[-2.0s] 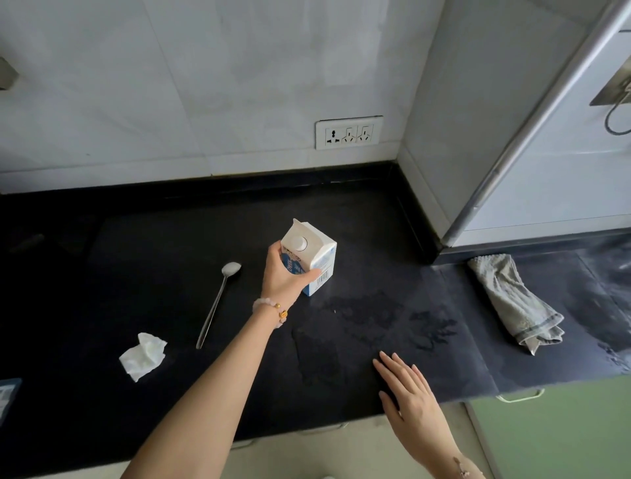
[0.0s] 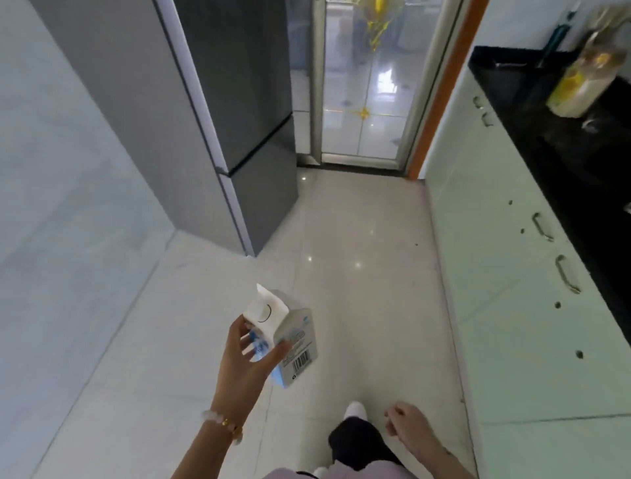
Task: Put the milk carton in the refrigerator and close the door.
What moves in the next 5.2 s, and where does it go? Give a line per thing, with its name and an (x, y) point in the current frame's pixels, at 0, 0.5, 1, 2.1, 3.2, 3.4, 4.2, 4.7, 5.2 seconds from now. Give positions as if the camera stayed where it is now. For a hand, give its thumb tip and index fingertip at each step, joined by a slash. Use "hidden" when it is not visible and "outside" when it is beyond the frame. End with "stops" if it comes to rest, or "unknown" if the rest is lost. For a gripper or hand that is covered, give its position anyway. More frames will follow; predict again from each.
white and blue milk carton: hidden (199, 218) (153, 139) (123, 110) (175, 89) (198, 77) (292, 17) outside (312, 15)
gray upper refrigerator door: (237, 74) (237, 74) (237, 74) outside outside outside outside outside outside

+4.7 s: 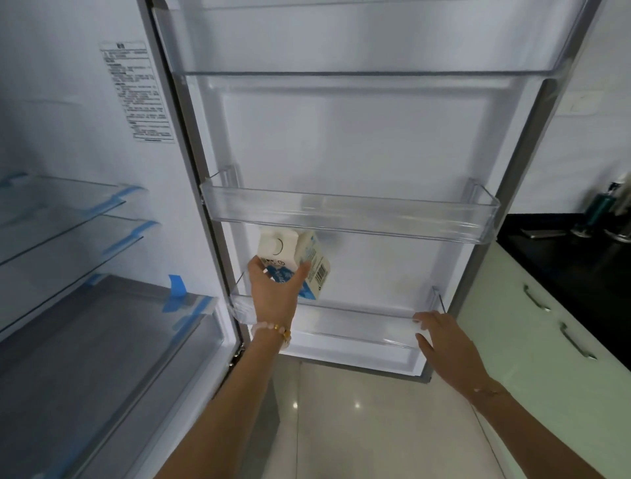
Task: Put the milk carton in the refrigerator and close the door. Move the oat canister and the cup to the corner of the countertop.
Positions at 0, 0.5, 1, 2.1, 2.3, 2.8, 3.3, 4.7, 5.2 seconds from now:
white and blue milk carton: (294, 262) (296, 269) (291, 282) (283, 320) (283, 320) hidden hidden hidden hidden
gray upper refrigerator door: (360, 183) (357, 188) (360, 192) (337, 210) (343, 220) (203, 249) (81, 216) (236, 368) (236, 368)
left hand: (307, 263)/(278, 254) (317, 284)/(278, 272) (308, 293)/(271, 281) (319, 386)/(324, 351) (312, 409)/(305, 368) outside outside unknown
right hand: (420, 339)/(415, 322) (417, 333)/(414, 318) (417, 336)/(414, 321) (533, 299)/(523, 282) (502, 303)/(486, 321) outside/(277, 440) outside unknown

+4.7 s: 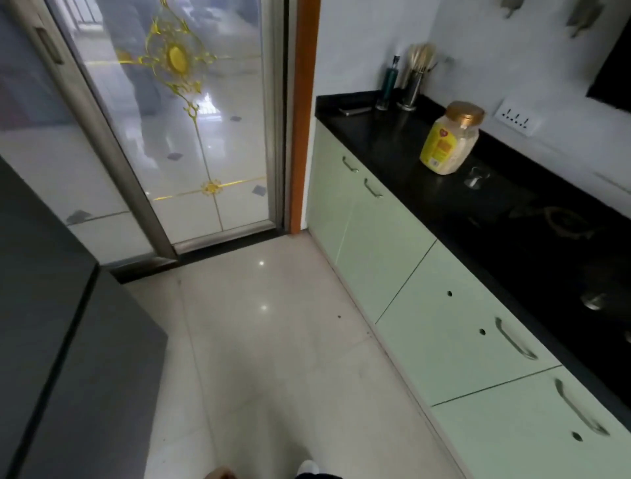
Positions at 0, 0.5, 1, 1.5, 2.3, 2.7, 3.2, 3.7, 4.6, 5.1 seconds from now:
oat canister with gold lid: (451, 139) (451, 139) (451, 139) (451, 139) (451, 139) (451, 139) (454, 139) (453, 147) (463, 142) (466, 214)
small clear glass cup: (477, 177) (477, 177) (477, 177) (477, 177) (477, 175) (480, 171) (483, 165) (480, 164) (491, 181) (473, 279)

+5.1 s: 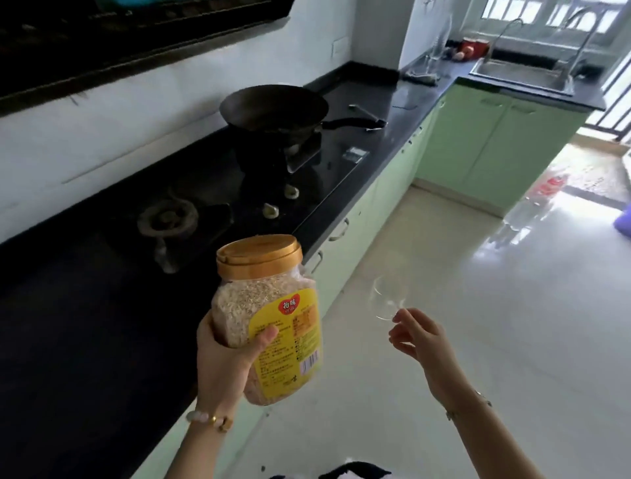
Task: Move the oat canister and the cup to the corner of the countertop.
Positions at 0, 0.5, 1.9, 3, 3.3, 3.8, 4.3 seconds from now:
oat canister with gold lid: (268, 319) (404, 240) (489, 106) (419, 61) (408, 58) (377, 58) (358, 54)
small clear glass cup: (387, 297) (512, 256) (537, 116) (421, 61) (404, 63) (383, 70) (371, 71)
left hand: (281, 336)/(236, 299) (429, 238)/(385, 222) (510, 91)/(474, 101) (432, 50)/(403, 67) (420, 49)/(393, 65) (389, 50)/(362, 65) (368, 57)/(348, 55)
right hand: (398, 312)/(392, 326) (516, 275)/(507, 281) (539, 127)/(537, 128) (425, 65)/(429, 67) (407, 66)/(412, 67) (389, 73)/(392, 73) (377, 73)/(379, 74)

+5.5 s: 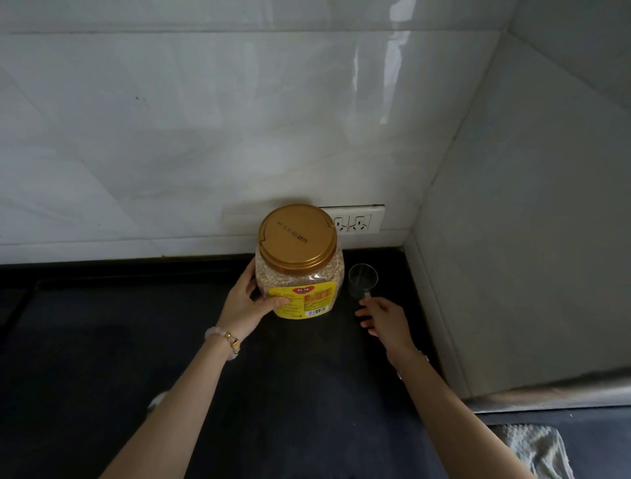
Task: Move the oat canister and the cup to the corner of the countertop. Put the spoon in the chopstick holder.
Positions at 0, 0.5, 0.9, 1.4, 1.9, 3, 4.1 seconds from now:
long metal spoon: (156, 404) (156, 404) (156, 404) (156, 404) (156, 404) (156, 404) (134, 456)
left hand: (287, 300)/(264, 256) (276, 305)/(268, 284) (239, 450)/(253, 451) outside unknown
right hand: (367, 296)/(357, 300) (389, 344)/(380, 337) (420, 441)/(404, 448) outside unknown

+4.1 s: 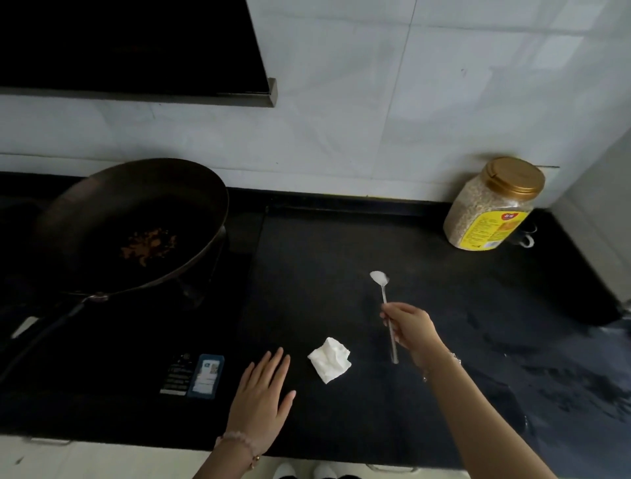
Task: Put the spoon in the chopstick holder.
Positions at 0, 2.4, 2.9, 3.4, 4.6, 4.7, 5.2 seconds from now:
long metal spoon: (386, 314) outside outside outside outside outside outside
right hand: (383, 307)/(379, 310) outside outside outside outside outside outside

